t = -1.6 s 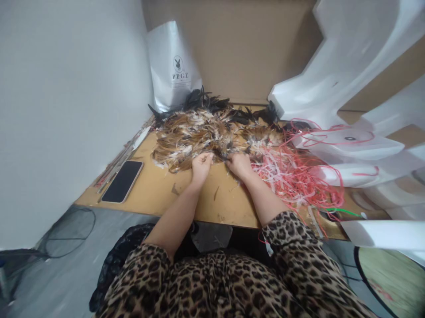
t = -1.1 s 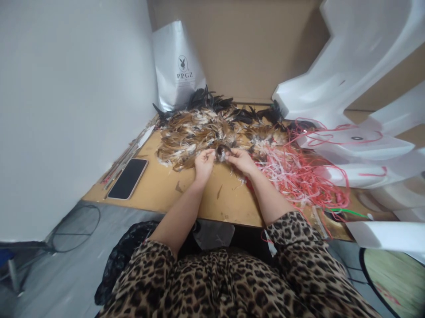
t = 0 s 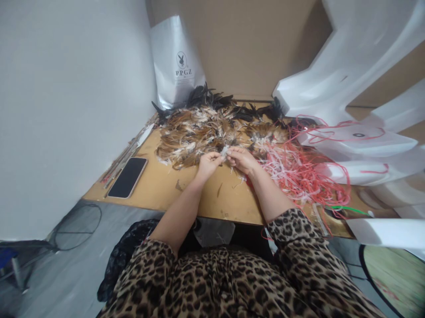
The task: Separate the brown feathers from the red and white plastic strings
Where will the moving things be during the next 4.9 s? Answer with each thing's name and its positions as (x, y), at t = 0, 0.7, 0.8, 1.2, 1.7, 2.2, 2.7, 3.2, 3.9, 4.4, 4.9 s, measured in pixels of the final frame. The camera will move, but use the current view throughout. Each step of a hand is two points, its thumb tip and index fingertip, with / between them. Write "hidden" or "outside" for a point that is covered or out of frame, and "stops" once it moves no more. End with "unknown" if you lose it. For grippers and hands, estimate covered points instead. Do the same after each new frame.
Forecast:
right hand: (227, 153)/(228, 154) (230, 159)/(228, 160) (232, 154)/(232, 155) (233, 147)/(232, 143) (225, 150)/(225, 152) (220, 154)/(222, 155) (222, 155)/(222, 157) (222, 161)/(222, 160) (224, 156)/(224, 156) (225, 158)/(221, 158) (225, 154)/(225, 154)

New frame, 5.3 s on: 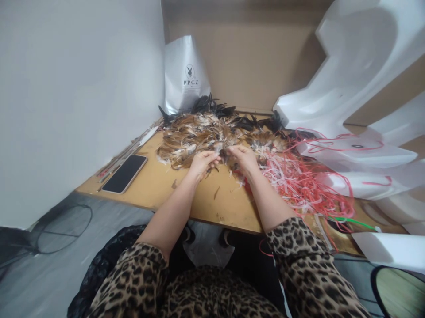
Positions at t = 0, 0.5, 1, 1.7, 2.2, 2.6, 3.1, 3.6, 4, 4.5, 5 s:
right hand: (230, 148)/(229, 150) (223, 157)/(225, 161) (226, 152)/(227, 154) (223, 151)/(221, 152) (223, 152)/(226, 155) (221, 155)/(225, 157) (232, 155)/(233, 159) (227, 154)/(228, 157) (225, 152)/(227, 153) stops

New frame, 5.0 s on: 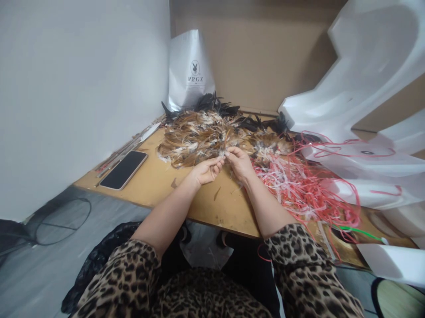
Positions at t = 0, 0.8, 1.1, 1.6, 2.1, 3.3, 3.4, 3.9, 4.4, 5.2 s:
small bunch of brown and white feathers: (222, 154) (220, 151) (219, 152) (222, 152) (219, 151) (198, 148) (199, 147) (202, 150) (202, 150) (210, 158)
left hand: (220, 159)/(224, 157) (221, 155)/(223, 155) (222, 156)/(222, 156) (225, 157)/(225, 157) (222, 155)/(222, 156) (201, 149)/(201, 149) (203, 150)/(202, 151) (204, 155)/(204, 155) (204, 155)/(204, 154) (208, 163)/(211, 162)
right hand: (226, 153)/(226, 154) (223, 153)/(224, 153) (223, 154)/(223, 154) (224, 152)/(225, 156) (223, 153)/(222, 153) (216, 164)/(216, 164) (212, 168)/(213, 165) (221, 158)/(219, 157) (220, 162)/(218, 162) (225, 156)/(223, 155)

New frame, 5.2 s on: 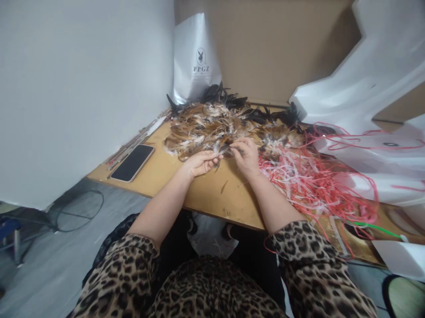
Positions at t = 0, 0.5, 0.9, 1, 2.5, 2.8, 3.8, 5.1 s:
right hand: (232, 149)/(230, 147) (234, 149)/(232, 147) (232, 150)/(229, 148) (230, 150)/(228, 149) (222, 150)/(224, 153) (219, 157)/(216, 151) (224, 154)/(224, 155) (219, 155)/(220, 148)

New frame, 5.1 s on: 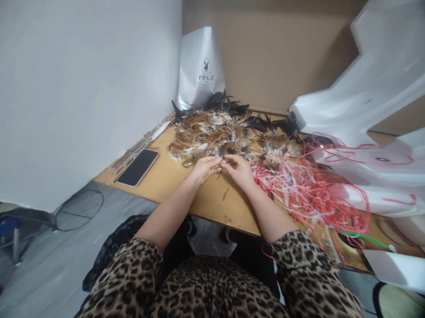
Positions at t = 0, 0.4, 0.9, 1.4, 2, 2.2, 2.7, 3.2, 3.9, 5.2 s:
small bunch of brown and white feathers: (219, 158) (219, 158) (205, 150) (205, 151) (203, 150) (204, 149) (206, 152) (205, 150) (213, 157) (211, 156)
left hand: (222, 160)/(222, 160) (222, 161)/(223, 161) (206, 152)/(206, 152) (206, 155)/(207, 155) (202, 153)/(202, 151) (202, 153)/(203, 152) (207, 156)/(208, 154) (203, 154)/(205, 151) (213, 158)/(214, 159) (214, 158)/(213, 159)
right hand: (223, 164)/(223, 157) (222, 164)/(222, 158) (229, 162)/(226, 163) (227, 162)/(224, 158) (211, 162)/(215, 161) (221, 158)/(218, 157) (225, 157)/(224, 157) (219, 155)/(218, 154) (218, 155)/(221, 158) (229, 154)/(231, 144)

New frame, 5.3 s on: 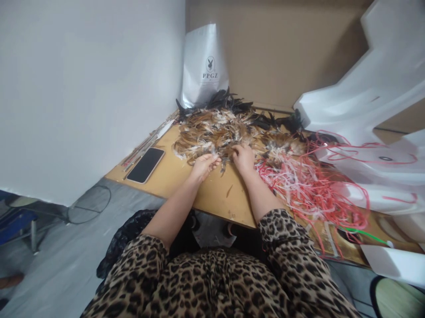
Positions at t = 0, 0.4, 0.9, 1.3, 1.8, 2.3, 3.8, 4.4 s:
brown feather: (234, 148) (245, 140) (236, 148) hidden hidden hidden hidden hidden
right hand: (233, 152)/(232, 147) (249, 140)/(246, 140) (238, 150)/(237, 150) (229, 170)/(227, 172) (223, 169)/(223, 171) (225, 156)/(227, 158) (227, 163)/(227, 165) (226, 157)/(227, 158)

